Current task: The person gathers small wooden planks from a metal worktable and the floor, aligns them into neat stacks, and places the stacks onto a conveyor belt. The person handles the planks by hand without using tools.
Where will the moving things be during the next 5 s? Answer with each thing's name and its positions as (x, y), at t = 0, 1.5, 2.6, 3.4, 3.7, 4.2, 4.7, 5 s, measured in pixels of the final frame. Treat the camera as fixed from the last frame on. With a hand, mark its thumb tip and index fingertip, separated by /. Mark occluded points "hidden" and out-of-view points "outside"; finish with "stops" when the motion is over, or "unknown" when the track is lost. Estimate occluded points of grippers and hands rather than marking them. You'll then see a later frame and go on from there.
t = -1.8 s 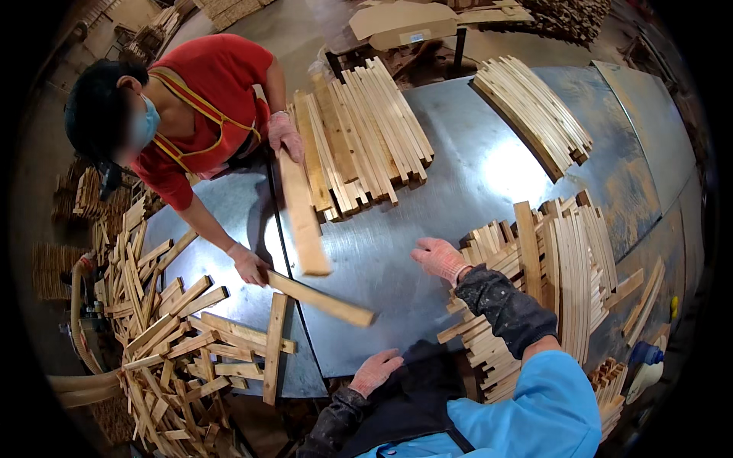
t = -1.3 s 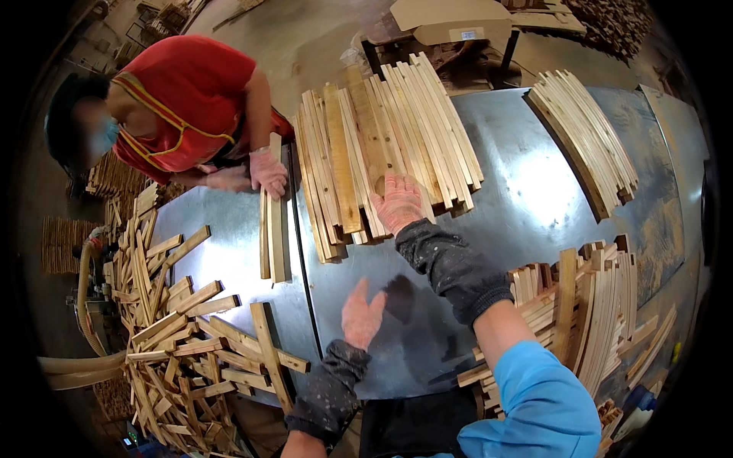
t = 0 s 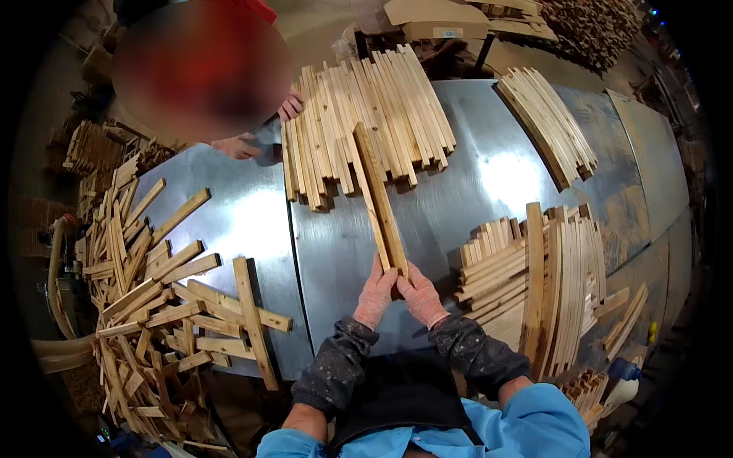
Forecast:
pair of tan wooden planks: (380, 200) (554, 403) hidden hidden hidden hidden hidden hidden
large stack of pale wooden planks: (378, 121) (378, 121) (378, 121) (378, 121) (378, 121) (375, 133) (380, 135) (392, 139)
wide yellowish wooden plank: hidden hidden hidden hidden (318, 133) (319, 137) (326, 138) (347, 136)
left hand: (393, 271)/(384, 252) (447, 405)/(458, 388) (417, 371)/(416, 356) (373, 267)/(364, 267) (357, 214)/(337, 213) (349, 190)/(323, 191) (359, 178)/(345, 182) (365, 187)/(347, 182)
right hand: (398, 277)/(398, 260) (514, 397)/(517, 392) (550, 381)/(568, 379) (459, 206)/(469, 195) (447, 169)/(459, 156) (431, 145)/(445, 136) (435, 135)/(450, 128) (440, 146)/(454, 140)

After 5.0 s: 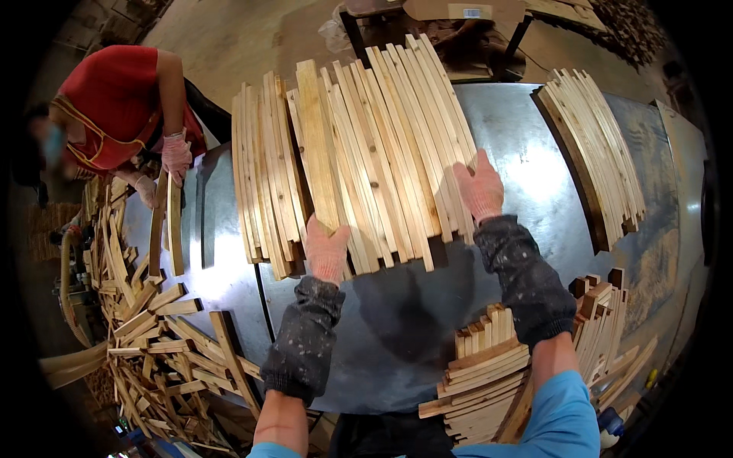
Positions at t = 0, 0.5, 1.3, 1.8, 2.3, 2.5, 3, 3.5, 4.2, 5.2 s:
large stack of pale wooden planks: (384, 160) (414, 201) (400, 242) (307, 379) outside outside outside outside outside outside
wide yellowish wooden plank: (318, 155) (340, 196) (320, 230) (250, 356) outside outside outside outside outside outside
left hand: (346, 228)/(323, 215) (348, 228)/(323, 219) (337, 276)/(320, 239) (298, 400)/(269, 358) outside outside outside outside outside outside
right hand: (459, 166)/(481, 153) (481, 198)/(498, 174) (478, 249)/(490, 208) (421, 363)/(424, 306) outside/(254, 454) outside outside outside outside outside

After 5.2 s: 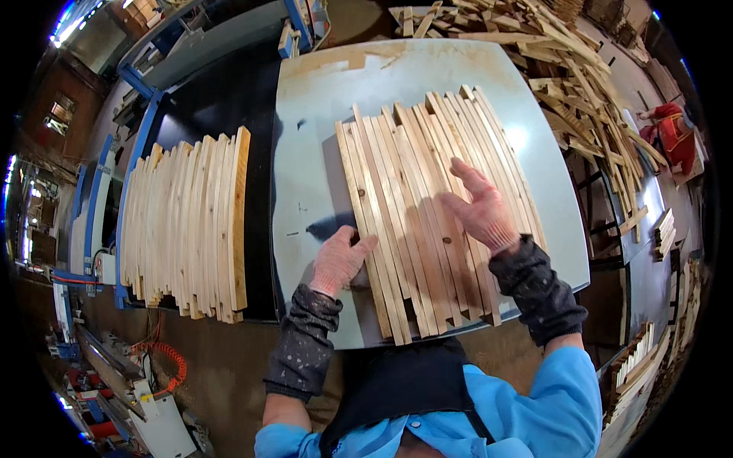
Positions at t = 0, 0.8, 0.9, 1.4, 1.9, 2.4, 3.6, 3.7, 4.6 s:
wide yellowish wooden plank: (362, 227) (349, 234) (344, 237) (310, 264) (176, 271) (172, 279) (235, 182) (272, 175) (291, 195)
small bunch of pale wooden planks: hidden hidden hidden (359, 224) (257, 217) (245, 221) stops
narrow pale wooden plank: hidden hidden hidden hidden hidden (293, 212) (297, 227) stops
left hand: (374, 239)/(356, 242) (368, 247)/(359, 238) (359, 247)/(355, 240) (319, 276)/(328, 261) (204, 294)/(208, 278) (196, 296)/(201, 282) (126, 251)/(110, 251) (117, 260)/(98, 260) (129, 257)/(128, 247)
right hand: (444, 195)/(453, 161) (424, 334)/(462, 311) (421, 333)/(460, 311) (368, 222)/(392, 218) (260, 221)/(286, 211) (275, 211)/(294, 202) (276, 269)/(284, 212) (303, 265)/(318, 210) (300, 284)/(344, 241)

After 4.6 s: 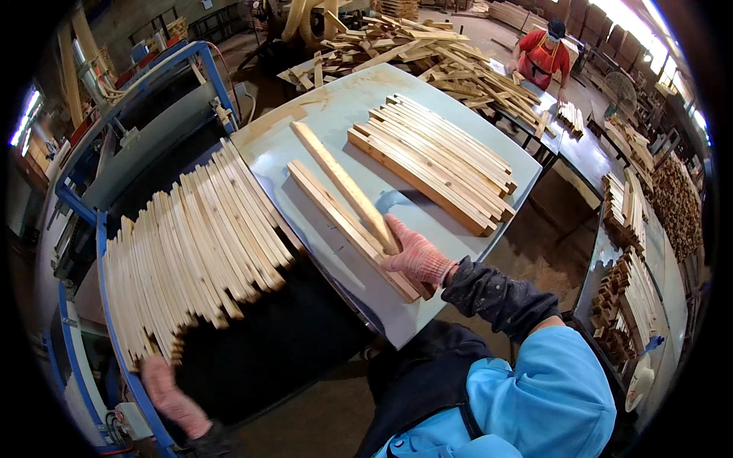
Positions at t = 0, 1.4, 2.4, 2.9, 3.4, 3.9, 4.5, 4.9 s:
wide yellowish wooden plank: (347, 187) (400, 194) (400, 194) (400, 194) (400, 194) (362, 214) (359, 220) (365, 218)
narrow pale wooden plank: (347, 231) (347, 231) (347, 231) (347, 231) (347, 231) (325, 219) (335, 225) (351, 228)
pair of light brown wooden planks: hidden (412, 200) (444, 172) (446, 155) (480, 126) (483, 133) stops
left hand: (163, 374)/(156, 364) (437, 206)/(408, 198) (431, 182)/(408, 179) (466, 166)/(427, 161) (443, 176)/(407, 163) (381, 246)/(334, 230) (372, 249)/(326, 240) (371, 242)/(347, 235)
right hand: (383, 266)/(390, 217) (489, 217)/(475, 199) (503, 204)/(490, 176) (501, 223)/(490, 188) (515, 173)/(511, 145) (498, 150)/(494, 126) (448, 139)/(457, 140) (443, 146)/(453, 145)

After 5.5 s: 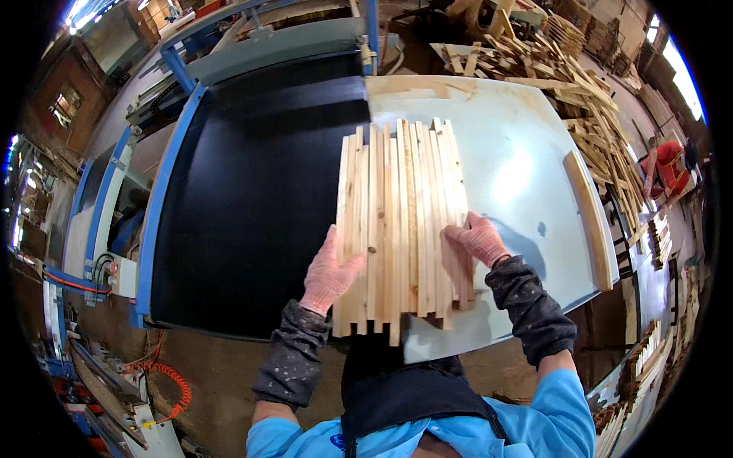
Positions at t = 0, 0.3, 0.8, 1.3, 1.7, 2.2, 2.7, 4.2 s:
large stack of pale wooden planks: (403, 223) (269, 234) (178, 241) (191, 218) stops
pair of light brown wooden planks: (592, 218) (592, 218) (592, 218) (592, 218) (592, 218) (580, 222) (611, 292) (637, 368)
left hand: (361, 256)/(331, 230) (248, 272)/(222, 251) (196, 354)/(193, 347) (278, 321)/(296, 322) (426, 335)/(428, 331) (519, 345)/(519, 342) (603, 314)/(596, 312) (611, 382)/(607, 378)
right hand: (445, 228)/(460, 222) (312, 246)/(335, 233) (202, 253)/(226, 239) (303, 312)/(304, 298) (559, 275)/(576, 268) (583, 270)/(583, 272) (580, 346)/(582, 340) (610, 387)/(602, 387)

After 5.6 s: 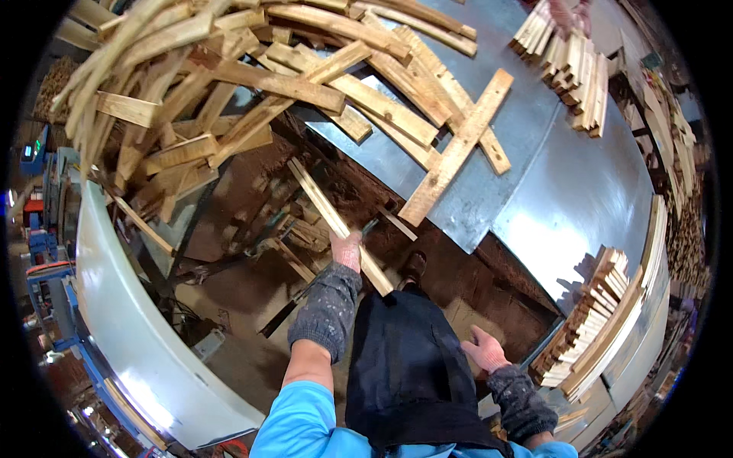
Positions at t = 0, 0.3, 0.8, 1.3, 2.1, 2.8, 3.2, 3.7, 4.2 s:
pair of light brown wooden planks: (340, 227) (379, 218) (376, 206) (376, 206) (376, 206) (376, 206) (376, 206) (376, 206) hidden
single golden wooden plank: hidden hidden (311, 218) (276, 232) (324, 301) (341, 272) (295, 265) hidden hidden
left hand: (358, 232)/(341, 225) (373, 211)/(352, 206) (306, 213)/(298, 218) (251, 230)/(249, 235) (214, 278)/(247, 273) (300, 269)/(298, 251) (342, 307)/(347, 295) unknown
right hand: (462, 347)/(472, 330) (474, 355)/(481, 349) (470, 345)/(474, 340) (423, 305)/(431, 287) (434, 338)/(425, 297) (447, 324)/(453, 281) (419, 319)/(430, 271) (437, 313)/(452, 284) (498, 289)/(506, 272)

